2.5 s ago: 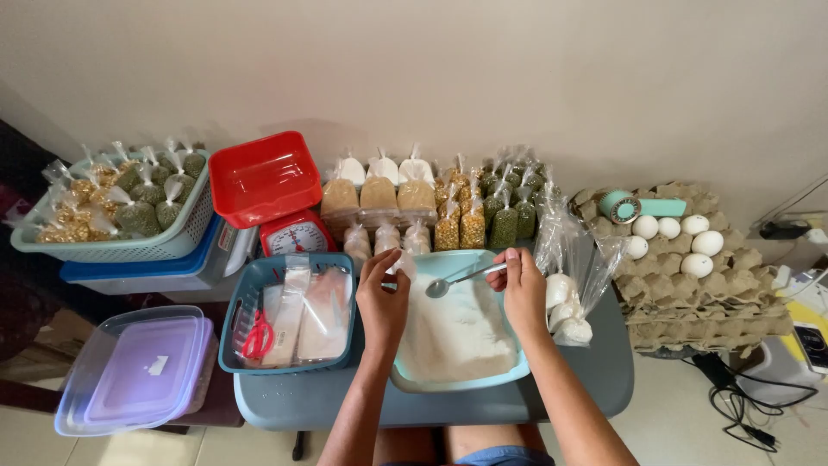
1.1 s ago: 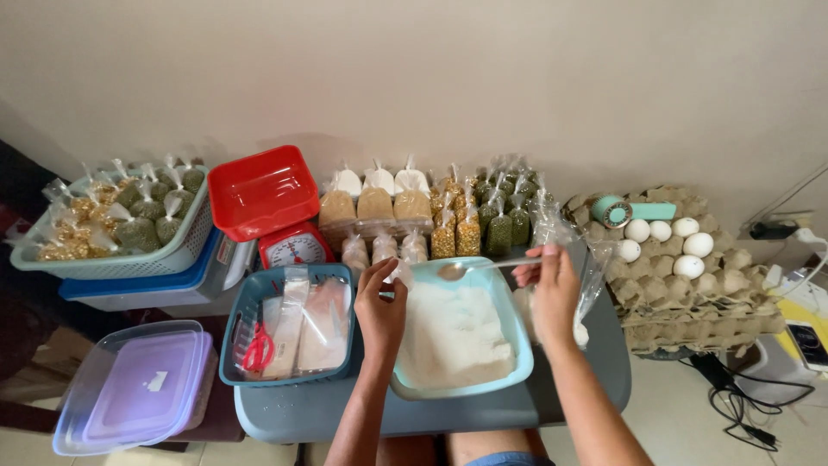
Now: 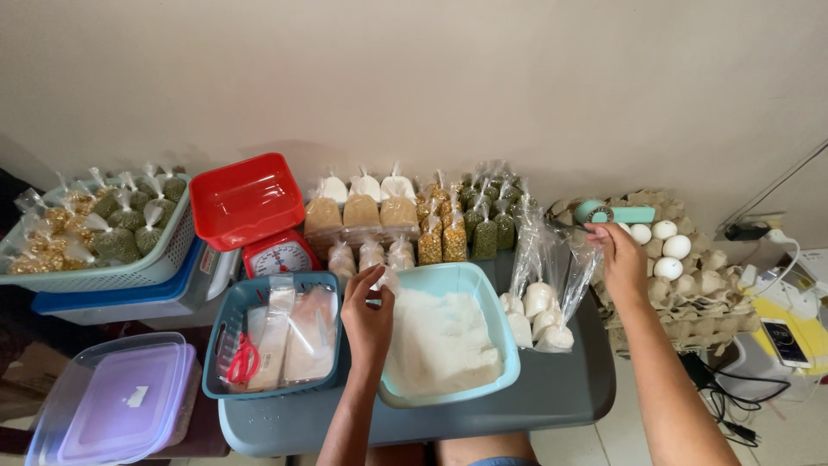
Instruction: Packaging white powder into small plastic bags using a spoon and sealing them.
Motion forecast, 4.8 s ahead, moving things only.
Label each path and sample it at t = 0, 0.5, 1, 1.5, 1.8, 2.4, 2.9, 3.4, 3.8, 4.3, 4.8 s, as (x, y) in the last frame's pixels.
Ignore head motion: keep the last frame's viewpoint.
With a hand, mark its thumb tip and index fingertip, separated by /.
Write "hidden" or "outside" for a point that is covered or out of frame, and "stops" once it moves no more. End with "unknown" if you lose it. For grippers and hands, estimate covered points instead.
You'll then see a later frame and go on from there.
metal spoon: (590, 228) (615, 219) (525, 276) (462, 304) (458, 304) (464, 300) (461, 266) (443, 264) (432, 264) (479, 284) (466, 312)
small clear plastic bag of white powder: (387, 283) (387, 283) (387, 283) (387, 285) (388, 284) (389, 285) (393, 285) (397, 281) (421, 276) (413, 284) (424, 293)
left hand: (383, 290)/(383, 269) (382, 290)/(382, 269) (384, 289)/(383, 268) (385, 289)/(385, 269) (384, 290)/(385, 269) (386, 290)/(388, 269) (388, 289)/(391, 269) (392, 281)/(394, 263) (416, 271)/(417, 252) (405, 270)/(416, 258) (415, 272)/(428, 263)
right hand: (601, 229)/(586, 227) (668, 224)/(645, 217) (583, 261)/(559, 268) (491, 289)/(476, 294) (482, 291)/(468, 294) (514, 285)/(493, 290) (525, 252)/(501, 255) (489, 239)/(471, 254) (430, 253)/(435, 258) (516, 257)/(505, 257) (425, 327)/(436, 258)

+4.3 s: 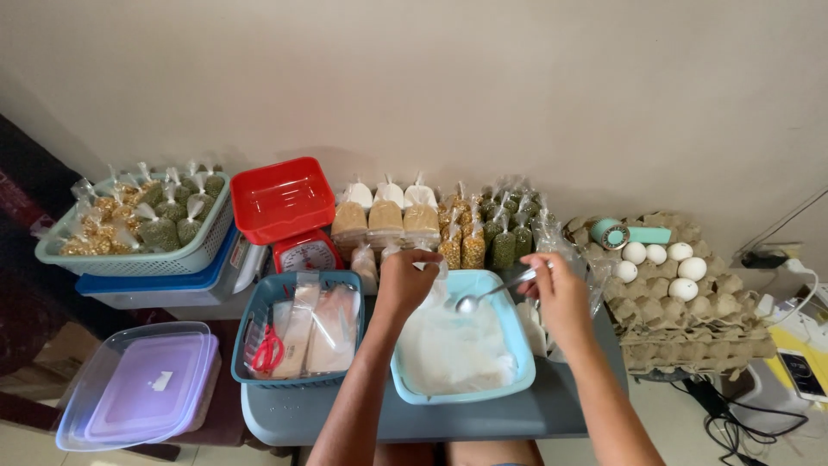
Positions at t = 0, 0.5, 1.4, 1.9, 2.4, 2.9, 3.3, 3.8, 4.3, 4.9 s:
metal spoon: (501, 287) (485, 316) stops
small clear plastic bag of white powder: (436, 285) (448, 293) (459, 291) (457, 294) (450, 289) (452, 298) (453, 298) (442, 294) (282, 171) (295, 200)
left hand: (430, 271)/(440, 260) (441, 271)/(453, 264) (457, 272)/(462, 275) (463, 271)/(467, 282) (442, 280)/(451, 280) (466, 273)/(469, 286) (459, 280)/(456, 287) (440, 269)/(442, 273) (267, 152)/(269, 155) (267, 193)/(255, 176)
right hand: (538, 263)/(526, 263) (446, 325)/(459, 261) (443, 320)/(446, 296) (441, 320)/(442, 315) (448, 316)/(448, 315) (442, 311)/(443, 313) (445, 310)/(444, 316) (441, 312)/(436, 308) (445, 309)/(439, 293) (446, 311)/(438, 303)

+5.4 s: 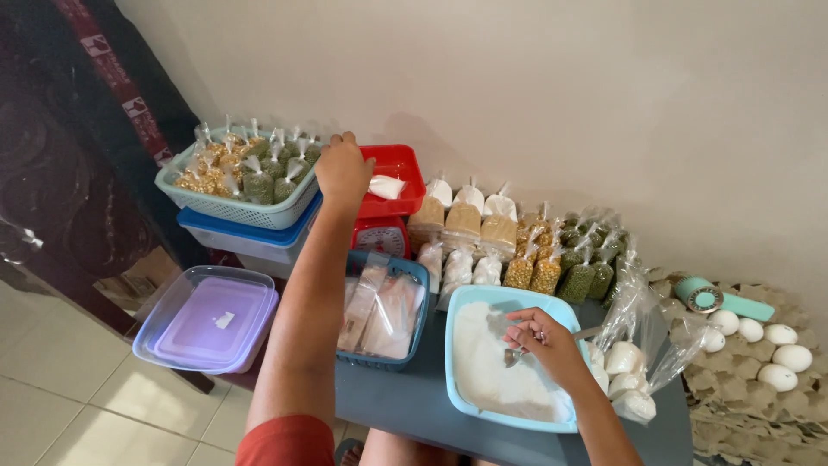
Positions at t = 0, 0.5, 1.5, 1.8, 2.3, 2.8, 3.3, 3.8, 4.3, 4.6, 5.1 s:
small clear plastic bag of white powder: (382, 185) (379, 186) (377, 184) (382, 175) (487, 218) (540, 308) (530, 309) (531, 309) (526, 323) (528, 324) (521, 324)
left hand: (373, 161)/(352, 146) (343, 156)/(334, 150) (333, 167)/(338, 163) (359, 144)/(361, 142) (469, 166)/(476, 157) (545, 285)/(541, 271) (536, 299)/(539, 288) (533, 304)/(532, 301) (517, 307)/(513, 299) (531, 321)/(525, 306) (520, 321)/(518, 301)
right hand: (514, 330)/(507, 320) (514, 332)/(507, 321) (515, 331)/(507, 323) (515, 332)/(508, 324) (543, 297)/(533, 275) (530, 323)/(519, 313) (561, 295)/(553, 284) (556, 295)/(555, 279) (535, 324)/(541, 301) (530, 328)/(538, 310) (532, 321)/(535, 315)

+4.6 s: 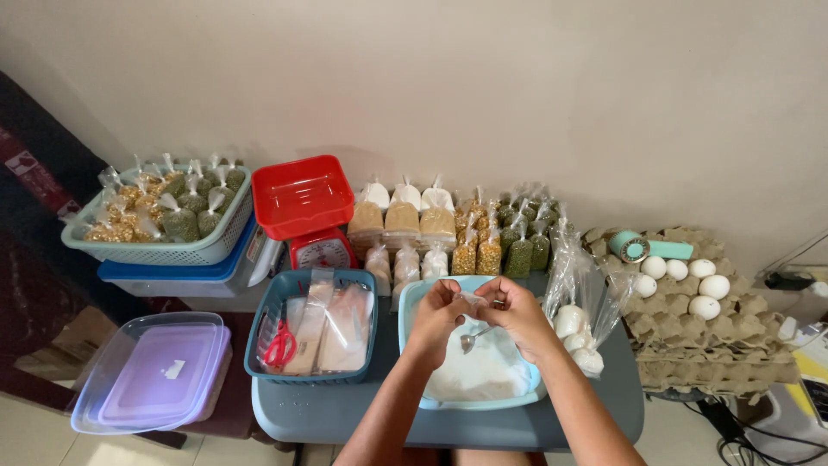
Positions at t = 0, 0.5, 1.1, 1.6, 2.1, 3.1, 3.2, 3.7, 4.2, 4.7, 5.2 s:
metal spoon: (494, 326) (494, 326) (494, 326) (494, 324) (499, 324) (494, 280) (494, 280) (492, 278) (494, 280) (528, 285) (513, 327)
small clear plastic bag of white powder: (470, 308) (464, 309) (461, 307) (437, 294) (437, 294) (457, 292) (459, 292) (462, 291) (461, 293) (453, 285) (468, 295)
left hand: (468, 305)/(461, 292) (459, 307)/(455, 288) (444, 304)/(457, 306) (430, 292)/(435, 276) (430, 293)/(433, 273) (456, 303)/(453, 282) (459, 304)/(456, 280) (462, 303)/(459, 280) (467, 304)/(461, 278) (453, 292)/(451, 271) (459, 282)/(467, 263)
right hand: (470, 312)/(476, 293) (473, 304)/(474, 298) (472, 293)/(469, 281) (506, 323)/(503, 319) (513, 325)/(514, 324) (512, 274)/(511, 275) (507, 277)/(508, 276) (519, 264)/(512, 276) (519, 271)/(516, 282) (549, 286)/(545, 287) (472, 333)/(479, 267)

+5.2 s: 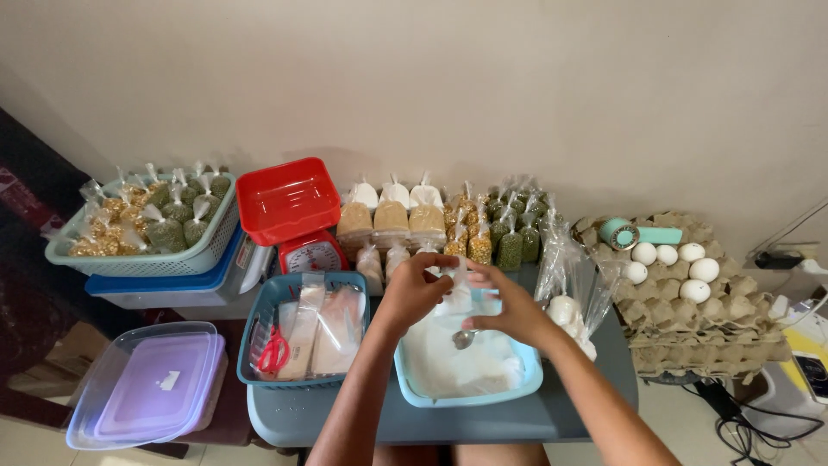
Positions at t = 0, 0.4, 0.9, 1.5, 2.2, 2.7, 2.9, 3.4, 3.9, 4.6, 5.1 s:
small clear plastic bag of white powder: (457, 291) (461, 296) (469, 294) (457, 307) (466, 297) (467, 300) (467, 301) (469, 306) (465, 298) stops
left hand: (447, 279)/(455, 260) (463, 280)/(467, 273) (469, 295)/(456, 263) (463, 220)/(479, 225) (484, 259)/(465, 243) (467, 259)/(483, 293) (468, 261)/(482, 291) (465, 272)/(471, 294) (467, 260)/(474, 251) (470, 267)/(481, 284) (470, 263)/(486, 286)
right hand: (463, 329)/(468, 263) (447, 323)/(448, 302) (454, 313)/(447, 302) (445, 332)/(444, 325) (452, 318)/(449, 313) (456, 298)/(452, 307) (451, 297)/(448, 309) (452, 300)/(450, 312) (455, 301)/(449, 296) (453, 303)/(450, 301) (455, 293)/(454, 306)

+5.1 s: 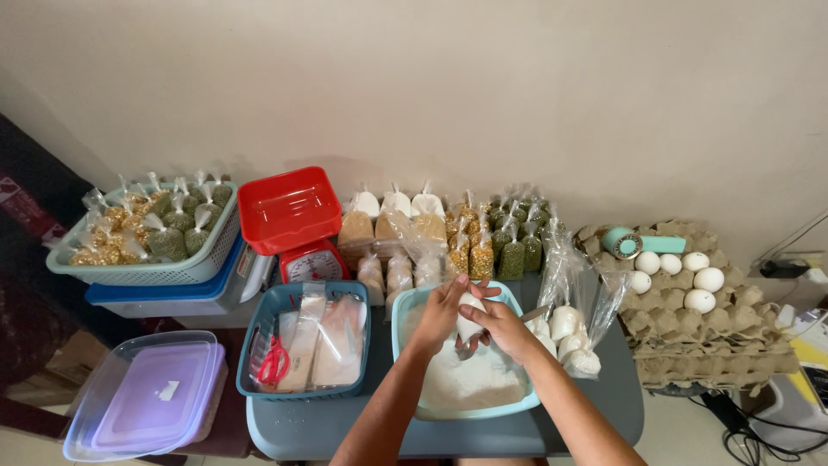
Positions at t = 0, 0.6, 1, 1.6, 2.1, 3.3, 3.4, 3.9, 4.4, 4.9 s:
left hand: (470, 272)/(486, 296) (472, 268)/(486, 291) (470, 272)/(486, 295) (470, 272)/(481, 299) (471, 268)/(484, 290) (464, 274)/(486, 280) (466, 271)/(490, 272) (479, 284)/(500, 281) (465, 273)/(484, 264) (473, 277)/(482, 291)
right hand: (455, 303)/(454, 315) (454, 307)/(453, 315) (446, 322)/(452, 323) (452, 315)/(457, 308) (463, 298)/(455, 302) (474, 287)/(465, 301) (475, 290)/(460, 298) (469, 317)/(458, 305) (472, 306)/(480, 302) (450, 306)/(456, 308)

